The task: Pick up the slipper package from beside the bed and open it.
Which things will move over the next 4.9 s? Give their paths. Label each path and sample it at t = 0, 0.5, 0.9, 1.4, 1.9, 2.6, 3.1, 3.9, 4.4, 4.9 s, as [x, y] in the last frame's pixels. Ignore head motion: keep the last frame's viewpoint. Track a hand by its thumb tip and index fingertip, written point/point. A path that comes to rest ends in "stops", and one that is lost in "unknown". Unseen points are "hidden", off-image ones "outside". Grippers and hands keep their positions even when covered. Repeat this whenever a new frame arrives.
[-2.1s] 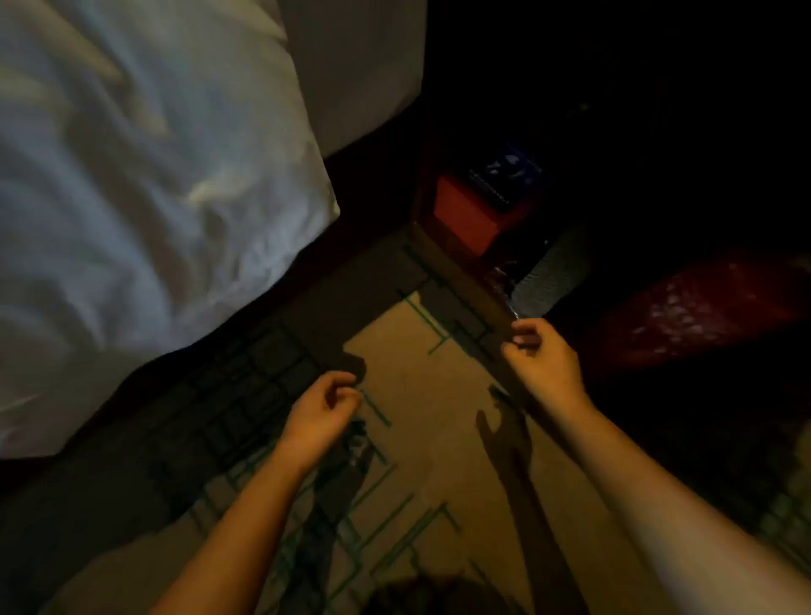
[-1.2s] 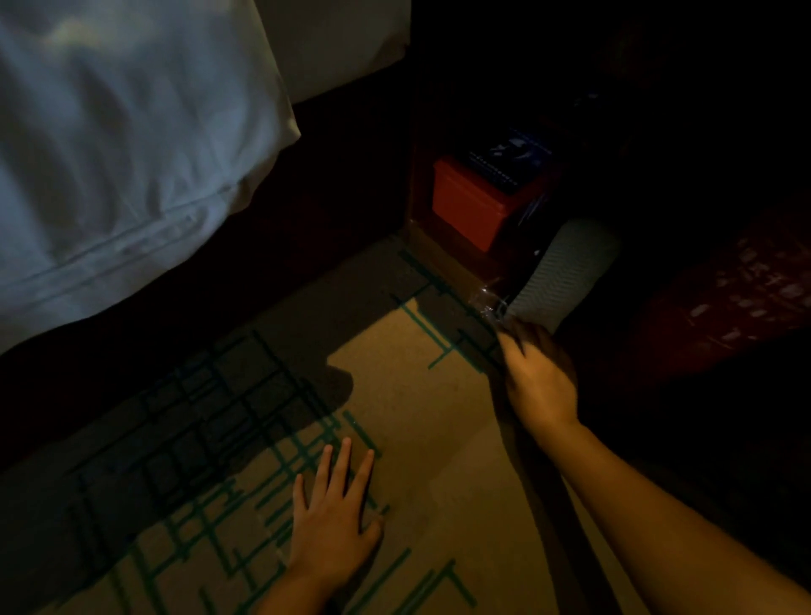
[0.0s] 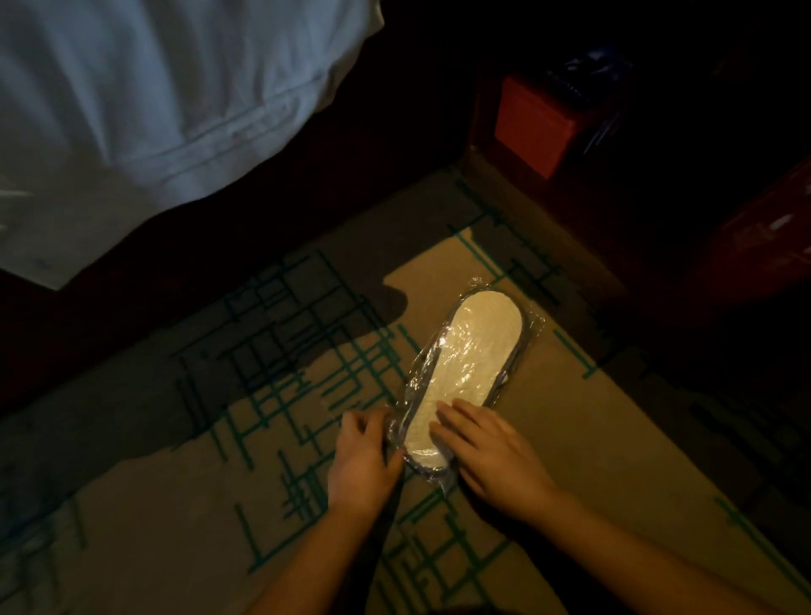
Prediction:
white slipper with gray trim: [465, 374] [468, 379] [474, 366] [475, 367] [465, 365] [441, 381] [438, 397] [408, 419] [354, 431] [358, 407]
clear plastic wrapper: [465, 377] [466, 382] [469, 378] [469, 379] [459, 372] [446, 335] [449, 304] [431, 292] [449, 294] [472, 278]
left hand: [408, 441]/[390, 404] [413, 437]/[416, 425] [389, 514]/[399, 495] [411, 460]/[424, 453] [426, 439]/[430, 438] [433, 474]/[432, 460] [415, 474]/[416, 448] [376, 519]/[381, 489] [331, 551]/[346, 495] [351, 506]/[360, 461]
right hand: [452, 466]/[432, 423] [455, 459]/[440, 431] [465, 437]/[453, 414] [462, 440]/[448, 414] [480, 396]/[504, 358] [474, 354]/[488, 352] [473, 333]/[488, 326] [421, 368]/[439, 367] [490, 341]/[508, 324] [474, 371]/[478, 343]

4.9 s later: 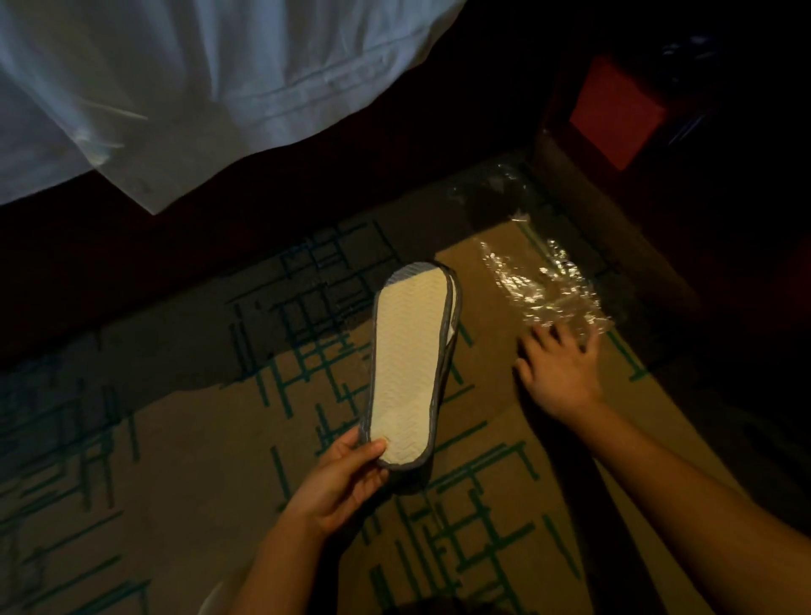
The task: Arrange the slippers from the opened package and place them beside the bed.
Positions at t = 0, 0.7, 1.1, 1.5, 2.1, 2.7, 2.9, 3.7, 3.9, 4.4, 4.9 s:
white slipper with gray trim: [409, 365] [461, 315] [465, 305] [412, 318] [404, 339] [407, 364] [497, 403] [508, 375] [499, 370] [494, 366] [476, 344]
white slipper with gray trim: [451, 336] [507, 289] [498, 277] [463, 306] [453, 353] [441, 430] [439, 426] [397, 380] [398, 378] [397, 374] [397, 367]
clear plastic wrapper: [532, 260] [555, 257] stops
left hand: [391, 458]/[397, 423] [461, 407]/[424, 352] [469, 399]/[458, 351] [417, 395]/[408, 367] [420, 413]/[402, 391] [381, 378]/[380, 363] [376, 348]/[371, 327] [381, 408]/[375, 394] [387, 412]/[345, 376] [416, 481]/[408, 421] [441, 480]/[426, 424]
right hand: [517, 356]/[523, 330] [462, 370]/[469, 346] [460, 363]/[467, 339] [484, 355]/[477, 335] [469, 389]/[470, 377] [414, 382]/[405, 351] [432, 374]/[438, 362] [527, 331]/[523, 310] [510, 328]/[521, 289] [511, 498]/[491, 429] [505, 432]/[477, 387]

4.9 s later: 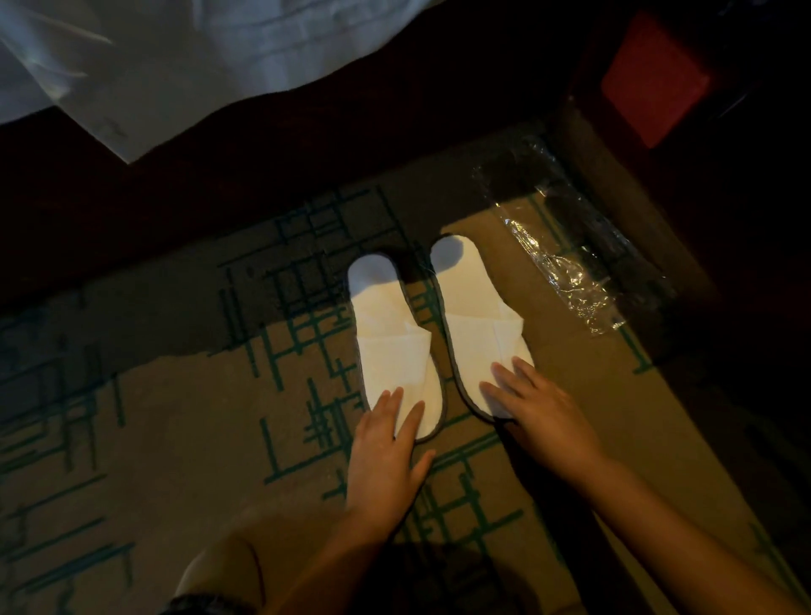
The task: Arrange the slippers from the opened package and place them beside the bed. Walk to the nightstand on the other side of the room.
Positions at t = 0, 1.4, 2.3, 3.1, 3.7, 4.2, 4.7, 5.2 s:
white slipper with gray trim: [479, 327] [457, 247] [454, 237] [450, 233] [450, 233] [450, 233] [450, 233] hidden
white slipper with gray trim: [394, 345] [384, 278] [383, 269] [376, 265] [376, 265] [376, 265] [376, 265] hidden
left hand: [433, 462]/[420, 406] [418, 356]/[410, 319] [411, 351]/[400, 302] unknown
right hand: [502, 419]/[476, 371] [473, 323]/[452, 291] [467, 318]/[455, 281] unknown

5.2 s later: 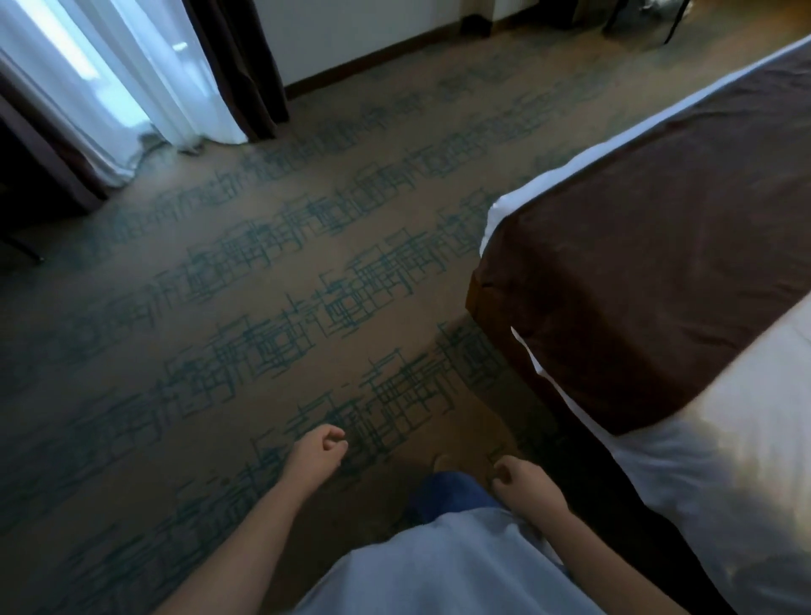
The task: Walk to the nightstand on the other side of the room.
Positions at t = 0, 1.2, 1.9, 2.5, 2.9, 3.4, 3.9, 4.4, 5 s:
left hand: [344, 444]/[345, 439] [349, 129]/[350, 132] [430, 59]/[430, 64] outside/[540, 1] outside outside outside outside outside
right hand: [495, 478]/[493, 473] [424, 169]/[424, 177] [503, 54]/[506, 63] [582, 42]/[581, 53] outside/[661, 3] outside outside outside outside

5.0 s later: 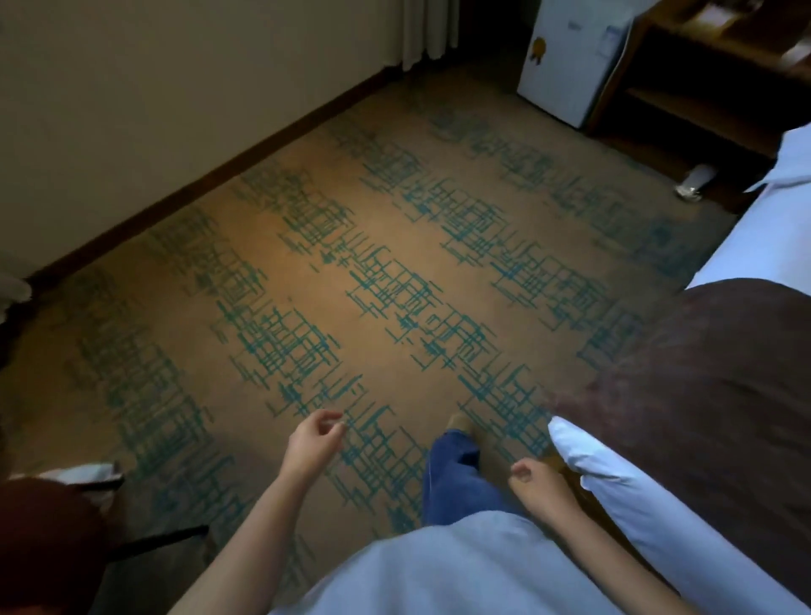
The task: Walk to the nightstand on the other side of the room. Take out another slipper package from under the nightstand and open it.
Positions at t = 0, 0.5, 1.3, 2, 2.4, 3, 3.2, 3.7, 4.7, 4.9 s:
left hand: [340, 424]/[344, 419] [400, 299]/[402, 298] [534, 100]/[535, 101] [594, 78]/[598, 77] [650, 31]/[650, 37] [691, 50]/[691, 52] [685, 76]/[689, 76] [663, 148]/[663, 150] [636, 194]/[643, 183] [637, 193]/[643, 183]
right hand: [513, 483]/[508, 483] [537, 292]/[538, 294] [596, 189]/[597, 197] [690, 99]/[690, 110] [705, 84]/[701, 95] [756, 80]/[750, 92] [756, 90]/[751, 101] [687, 170]/[687, 176] [677, 198]/[682, 185] [678, 200]/[681, 188]

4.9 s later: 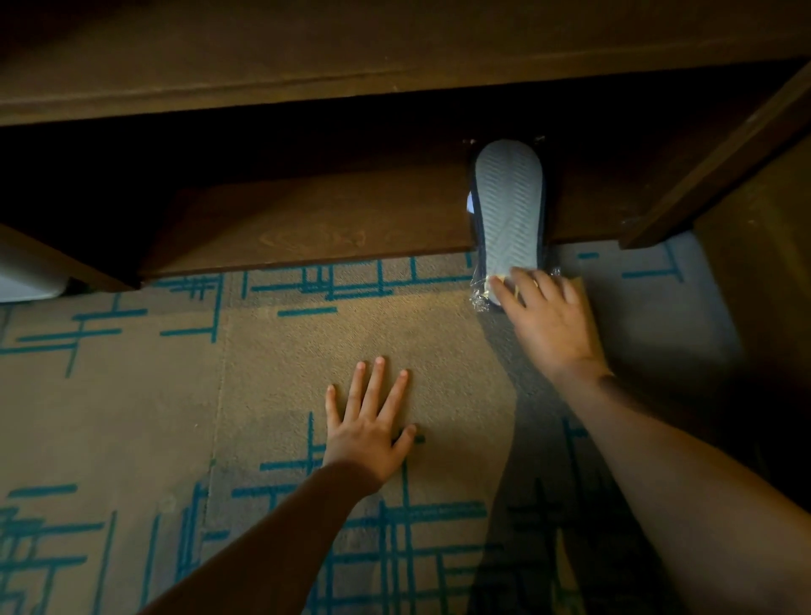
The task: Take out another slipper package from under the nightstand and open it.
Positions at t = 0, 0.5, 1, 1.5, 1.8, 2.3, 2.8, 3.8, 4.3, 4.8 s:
stacked pair of white slippers: [508, 222] [497, 333] [481, 417] [480, 412] [476, 416] [467, 442] [453, 451] [405, 434] [456, 440] [518, 437]
clear plastic wrapper: [508, 226] [497, 336] [481, 417] [480, 419] [475, 426] [467, 452] [449, 459] [408, 434] [385, 412] [268, 404]
left hand: [413, 426]/[399, 363] [417, 425]/[402, 366] [432, 511]/[432, 472] [429, 548]/[435, 547] [407, 589]/[423, 577] [426, 489]/[421, 466] [453, 504]/[455, 495] [428, 472]/[437, 460] [348, 424]/[366, 420] [248, 441]/[256, 433]
right hand: [528, 323]/[502, 277] [504, 457]/[481, 410] [494, 509]/[453, 460] [497, 487]/[452, 448] [468, 520]/[457, 449] [480, 556]/[449, 486] [464, 578]/[451, 486] [487, 497]/[502, 499] [563, 490]/[558, 486] [625, 489]/[617, 485]

